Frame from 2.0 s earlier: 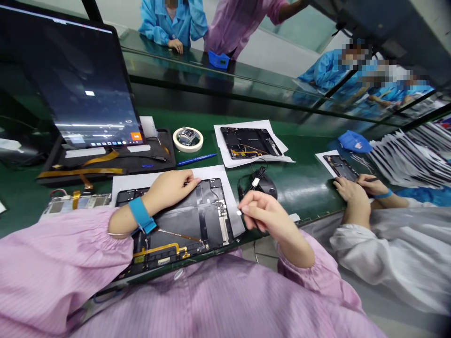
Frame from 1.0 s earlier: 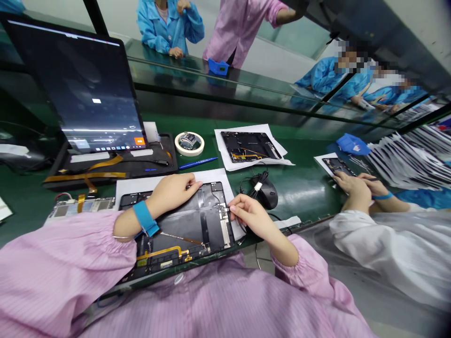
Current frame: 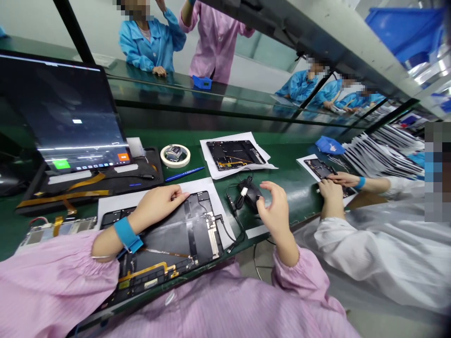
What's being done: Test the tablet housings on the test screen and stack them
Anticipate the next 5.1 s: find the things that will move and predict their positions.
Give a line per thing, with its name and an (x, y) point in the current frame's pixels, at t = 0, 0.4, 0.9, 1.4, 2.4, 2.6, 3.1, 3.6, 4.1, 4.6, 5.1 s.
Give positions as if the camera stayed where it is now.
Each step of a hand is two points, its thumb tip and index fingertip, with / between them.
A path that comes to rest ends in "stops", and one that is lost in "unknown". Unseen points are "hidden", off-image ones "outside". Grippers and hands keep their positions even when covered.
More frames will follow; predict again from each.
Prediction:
black wired mouse: (254, 199) (259, 187) (257, 190) (257, 193) (257, 193) (257, 193) (257, 188) (258, 191) (246, 208) stops
blue pen: (184, 174) (184, 174) (184, 174) (184, 174) (184, 174) (184, 174) (184, 174) (184, 174) (184, 174) (186, 170) (234, 193)
left hand: (187, 193)/(175, 203) (188, 190)/(179, 197) (188, 191)/(179, 198) (187, 194)/(176, 202) (188, 195)/(175, 202) (187, 194)/(176, 202) (188, 192)/(179, 197) (188, 192)/(179, 198) (188, 193)/(179, 197) (179, 182)/(178, 186) (57, 159)/(40, 159)
right hand: (251, 199)/(251, 187) (254, 192)/(262, 177) (253, 192)/(263, 177) (220, 208)/(225, 217) (213, 222)/(213, 216) (237, 205)/(236, 197) (256, 193)/(269, 178) (254, 195)/(263, 180) (220, 215)/(213, 214) (199, 173)/(197, 177) (208, 181)/(210, 177)

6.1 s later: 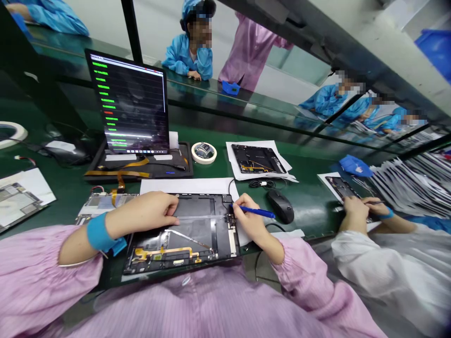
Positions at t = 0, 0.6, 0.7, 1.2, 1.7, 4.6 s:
black tablet housing on white paper: (185, 231) (185, 231) (185, 231) (182, 231) (188, 219) (259, 160)
blue pen: (256, 212) (208, 168) (207, 164) stops
left hand: (180, 221)/(166, 217) (167, 217)/(166, 219) (165, 217)/(167, 219) (165, 216)/(168, 218) (164, 170)/(161, 174) (177, 175)/(176, 170)
right hand: (235, 207)/(238, 211) (220, 162)/(215, 155) (215, 155)/(208, 145) (201, 184)/(201, 173) (197, 185)/(202, 186) (280, 161)/(284, 160)

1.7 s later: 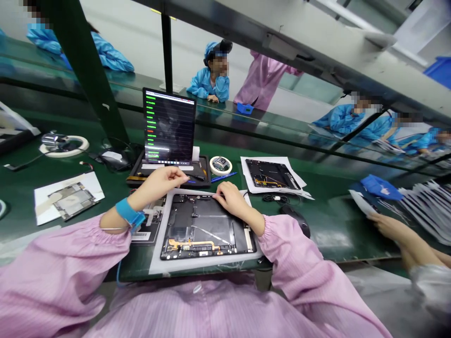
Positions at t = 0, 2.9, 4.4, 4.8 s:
black tablet housing on white paper: (206, 225) (272, 176) hidden (273, 176)
black tablet housing on white paper: hidden hidden (287, 160) (249, 226)
orange flex ribbon cable: (192, 177) (193, 181) (213, 203) (174, 192)
left hand: (190, 179)/(186, 182) (199, 184)/(197, 180) (269, 158)/(263, 152) (172, 189)/(173, 184)
right hand: (213, 195)/(218, 196) (294, 178)/(297, 176) (316, 170)/(305, 174) (283, 200)/(275, 193)

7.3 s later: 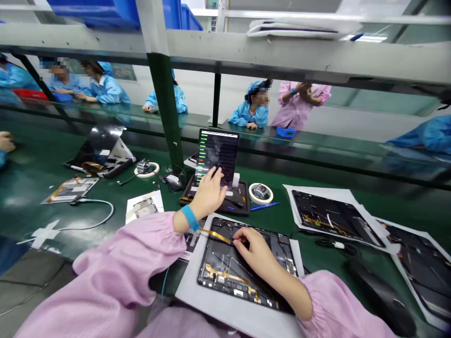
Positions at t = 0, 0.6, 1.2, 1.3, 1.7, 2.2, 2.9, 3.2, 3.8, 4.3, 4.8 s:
black USB charging cable: (321, 318) (321, 318) (314, 288) (322, 285) (308, 298) (316, 297) (317, 302) (315, 302) (313, 287) stops
orange flex ribbon cable: (218, 237) (225, 253) stops
left hand: (227, 189)/(227, 178) (269, 236)/(264, 234) (273, 233)/(265, 233) (273, 238)/(267, 238) (272, 244)/(264, 247) (278, 244)/(273, 249) (276, 246)/(268, 250) (276, 246)/(268, 251) (276, 227)/(275, 221) (199, 184)/(196, 179) (200, 182)/(197, 175)
right hand: (237, 242)/(236, 243) (318, 259)/(313, 260) (325, 306)/(318, 304) (329, 290)/(320, 295) (310, 297)/(301, 291) (320, 305)/(303, 293) (328, 305)/(311, 291) (323, 302)/(306, 283) (314, 300)/(305, 283) stops

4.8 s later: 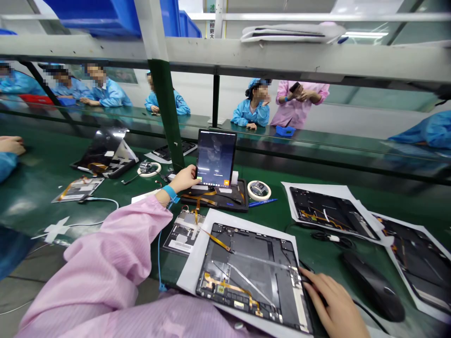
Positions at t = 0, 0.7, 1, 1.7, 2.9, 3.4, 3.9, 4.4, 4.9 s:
black wired mouse: (371, 284) (371, 284) (371, 284) (371, 284) (371, 284) (371, 284) (362, 275) (367, 272) (366, 275)
black USB charging cable: (306, 274) (307, 274) (308, 275) (311, 280) hidden hidden (321, 314) stops
left hand: (200, 180)/(196, 173) (199, 156)/(200, 154) (214, 158)/(200, 147) (276, 238)/(270, 241) (271, 236)/(260, 241) (272, 236)/(260, 241) (272, 235)/(262, 241) stops
right hand: (305, 288)/(300, 271) (305, 288)/(301, 271) (305, 289)/(301, 272) (312, 290)/(301, 276) (306, 271)/(307, 277) (296, 282)/(292, 264) (364, 283)/(378, 259) (360, 278)/(362, 263) (357, 278)/(365, 256)

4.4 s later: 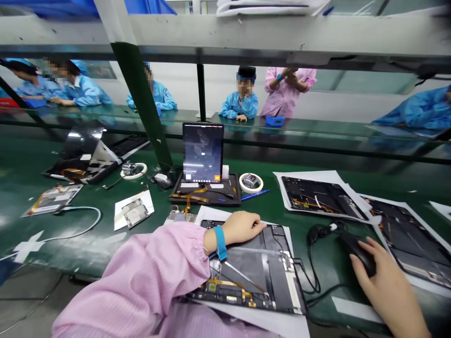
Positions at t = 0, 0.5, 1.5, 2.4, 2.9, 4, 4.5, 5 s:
black wired mouse: (357, 253) (356, 255) (350, 254) (350, 254) (354, 256) (360, 267) stops
blue pen: (255, 194) (255, 194) (255, 194) (255, 194) (255, 194) (255, 194) (255, 194) (249, 203)
left hand: (265, 226)/(257, 229) (265, 225)/(257, 229) (264, 227)/(253, 234) (264, 228)/(253, 234) (265, 227)/(255, 233) (266, 226)/(257, 230) (267, 228)/(261, 225) (179, 172)/(176, 165)
right hand: (351, 258)/(352, 244) (348, 259)/(354, 237) (306, 256)/(310, 273) (293, 266)/(289, 253) (347, 258)/(364, 239) (299, 267)/(291, 257) (301, 269)/(292, 255) (257, 204)/(254, 201)

